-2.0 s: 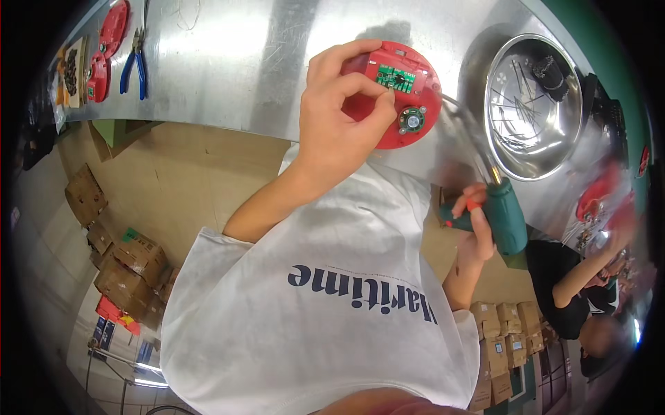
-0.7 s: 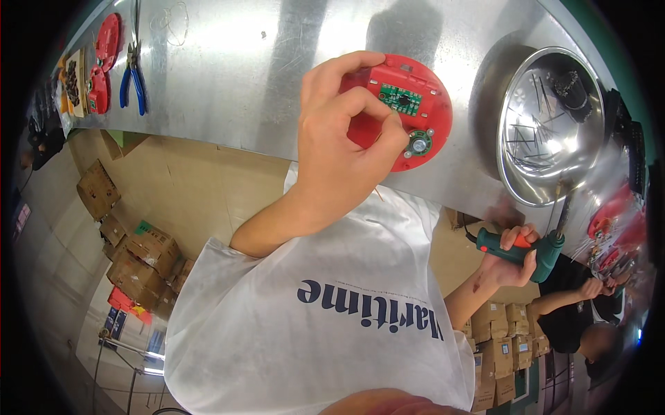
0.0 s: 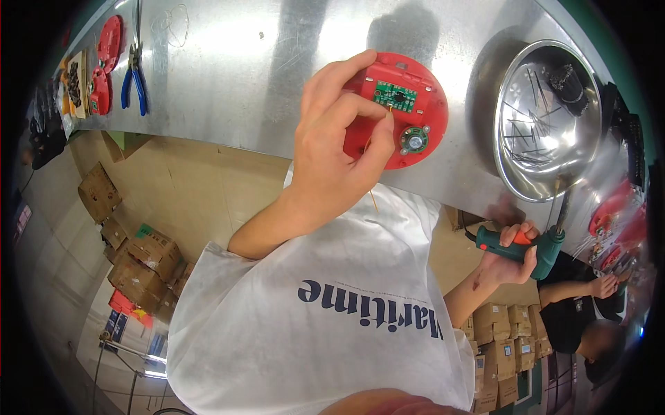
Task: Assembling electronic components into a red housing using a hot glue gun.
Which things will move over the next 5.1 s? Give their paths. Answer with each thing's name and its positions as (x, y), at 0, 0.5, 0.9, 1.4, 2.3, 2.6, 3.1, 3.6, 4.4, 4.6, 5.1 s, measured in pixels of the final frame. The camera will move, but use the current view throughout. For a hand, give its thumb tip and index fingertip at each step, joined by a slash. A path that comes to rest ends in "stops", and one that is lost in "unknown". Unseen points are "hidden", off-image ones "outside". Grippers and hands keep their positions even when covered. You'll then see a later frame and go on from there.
green soldering gun: (544, 249) (544, 249) (544, 249) (540, 252) (537, 246) (532, 244) (531, 243) (534, 244) (535, 245) (535, 246) (515, 201)
round red housing with circuit board: (395, 109) (395, 110) (400, 109) (396, 112) (409, 96) hidden hidden hidden hidden hidden hidden
round red housing with circuit board: hidden hidden hidden hidden hidden hidden (375, 24) (380, 106) stops
left hand: (384, 119)/(382, 115) (382, 116)/(379, 112) (382, 118)/(374, 113) (383, 119)/(379, 118) (374, 77)/(404, 32) unknown
right hand: (533, 251)/(529, 231) (533, 250)/(530, 231) (533, 251)/(529, 231) (526, 255)/(525, 233) (523, 246)/(519, 229) (518, 241)/(516, 225) (518, 242)/(516, 225) (521, 244)/(520, 225) (522, 245)/(520, 226) (522, 244)/(519, 228) (452, 200)/(490, 173)

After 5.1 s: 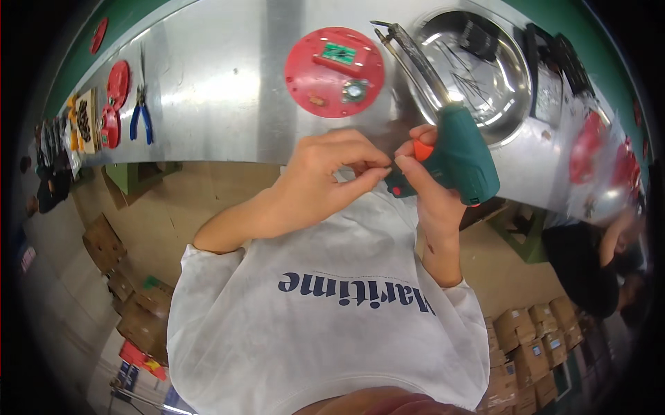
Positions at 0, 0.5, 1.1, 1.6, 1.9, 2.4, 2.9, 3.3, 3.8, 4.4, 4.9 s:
green soldering gun: (459, 150) (466, 144) (414, 123) (411, 119) (414, 118) (405, 120) (410, 114) (404, 115) (432, 134) (451, 186) (454, 189)
round red housing with circuit board: (335, 73) (335, 73) (335, 73) (335, 73) (335, 73) (335, 73) (335, 73) (335, 73) (327, 115) stops
left hand: (377, 173)/(383, 161) (321, 92)/(321, 84) (339, 152)/(342, 146) (334, 159)/(340, 154) (331, 147)/(338, 142) (338, 161)/(345, 155) (341, 155)/(344, 148) (345, 158)/(349, 150) (326, 130)/(328, 121) (330, 120)/(330, 115) (329, 118)/(329, 115)
right hand: (402, 167)/(426, 133) (407, 160)/(437, 125) (361, 146)/(378, 115) (364, 144)/(379, 116) (361, 151)/(374, 118) (352, 142)/(366, 115) (363, 141)/(374, 115) (362, 140)/(370, 116) (391, 143)/(396, 124) (418, 196)/(416, 184) (420, 193)/(418, 188)

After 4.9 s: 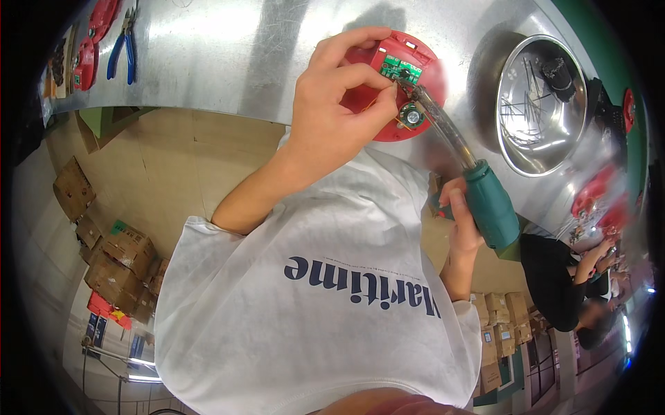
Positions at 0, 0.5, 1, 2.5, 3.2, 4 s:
green soldering gun: (487, 199) (501, 210) (538, 239) (529, 226) stops
round red housing with circuit board: (395, 86) (398, 85) (412, 84) hidden hidden hidden
round red housing with circuit board: hidden hidden hidden (397, 8) (410, 36) (410, 36)
left hand: (388, 89)/(390, 86) (386, 89)/(387, 86) (383, 90)/(384, 90) outside (493, 98)/(496, 94) (519, 125)/(521, 118)
right hand: (453, 193)/(450, 186) (472, 213)/(473, 185) (527, 236)/(527, 219) (522, 223)/(519, 208) stops

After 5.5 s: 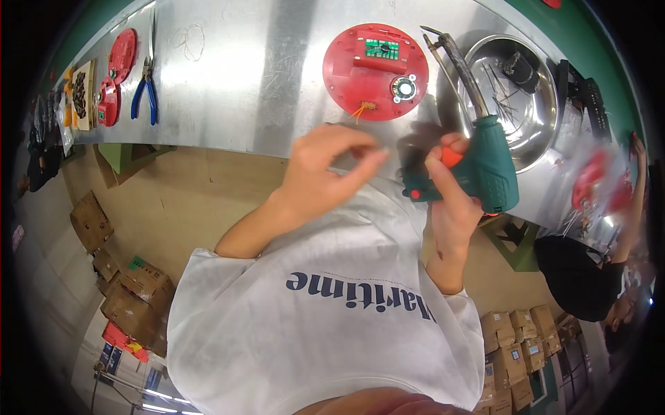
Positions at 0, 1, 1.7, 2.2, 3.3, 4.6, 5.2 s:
green soldering gun: (488, 161) (445, 134) (448, 133) (446, 131) (475, 180) (481, 196) (536, 233)
round red housing with circuit board: (375, 72) (375, 72) (375, 72) (375, 72) (363, 109) stops
left hand: (382, 161)/(380, 150) (358, 156)/(365, 151) (374, 159)/(375, 151) (376, 161)/(376, 156) (366, 115)/(364, 110) (365, 111)/(364, 109) (363, 112)/(359, 111)
right hand: (431, 163)/(456, 143) (388, 149)/(403, 125) (398, 151)/(411, 123) (399, 146)/(407, 124) (440, 185)/(441, 167) (448, 195)/(446, 188) (520, 234)/(518, 214)

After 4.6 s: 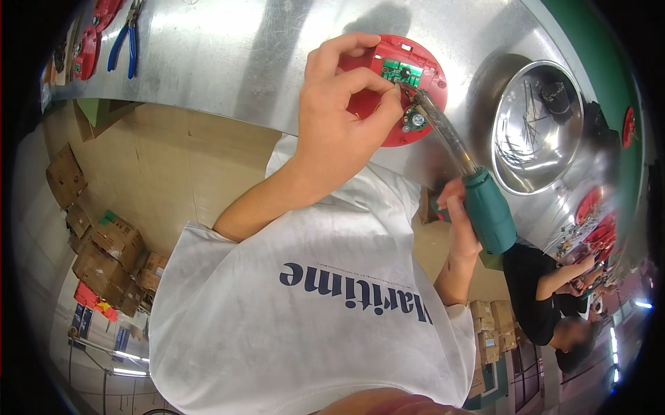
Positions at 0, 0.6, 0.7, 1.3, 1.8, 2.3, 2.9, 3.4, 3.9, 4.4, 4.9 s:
green soldering gun: (485, 207) (524, 251) (525, 248) (514, 244) (511, 237) (509, 237) (510, 239) (511, 238) (511, 238) (496, 215) (502, 201)
round red housing with circuit board: (395, 90) (385, 89) (382, 88) (358, 96) (500, 18) hidden hidden hidden hidden hidden hidden
short thin black wire: hidden hidden hidden hidden hidden hidden hidden (510, 151) (500, 180) (455, 203) (449, 198)
left hand: (390, 93)/(389, 91) (388, 94)/(383, 92) (386, 94)/(382, 92) (365, 89)/(400, 50) (500, 75)/(519, 73) (504, 81)/(510, 84) (504, 119)/(519, 125) (503, 147)/(511, 147) (493, 181)/(491, 174) (449, 206)/(446, 199) (444, 198)/(443, 191)
right hand: (453, 199)/(451, 190) (510, 249)/(511, 229) (511, 247)/(512, 228) (505, 239)/(503, 225) (502, 235)/(503, 218) (499, 235)/(501, 218) (500, 236)/(508, 214) (501, 235)/(503, 217) (500, 232)/(500, 216) (457, 199)/(482, 183) (462, 186)/(487, 175)

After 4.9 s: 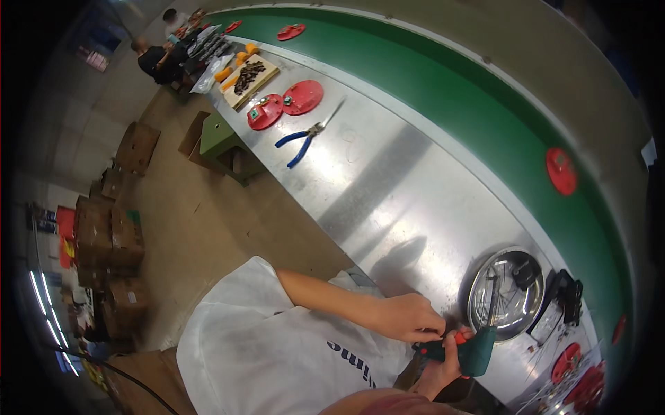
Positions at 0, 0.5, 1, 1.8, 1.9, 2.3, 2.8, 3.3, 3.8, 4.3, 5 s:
green soldering gun: (476, 350) (468, 340) (462, 354) (475, 370) (475, 370) stops
short thin black wire: (436, 338) (432, 337) (428, 335) (405, 274) (402, 266) (388, 234) (387, 246) stops
left hand: (433, 337)/(433, 332) (426, 327)/(424, 323) (422, 331)/(421, 328) (382, 237)/(386, 233) (380, 235)/(385, 232) (382, 237)/(388, 236) (382, 240)/(386, 241) (381, 239)/(386, 241) (384, 241)/(386, 238) (386, 240)/(388, 236) (382, 240)/(382, 236)
right hand: (447, 338)/(467, 332) (438, 328)/(460, 319) (440, 340)/(456, 338) (458, 354)/(470, 354) stops

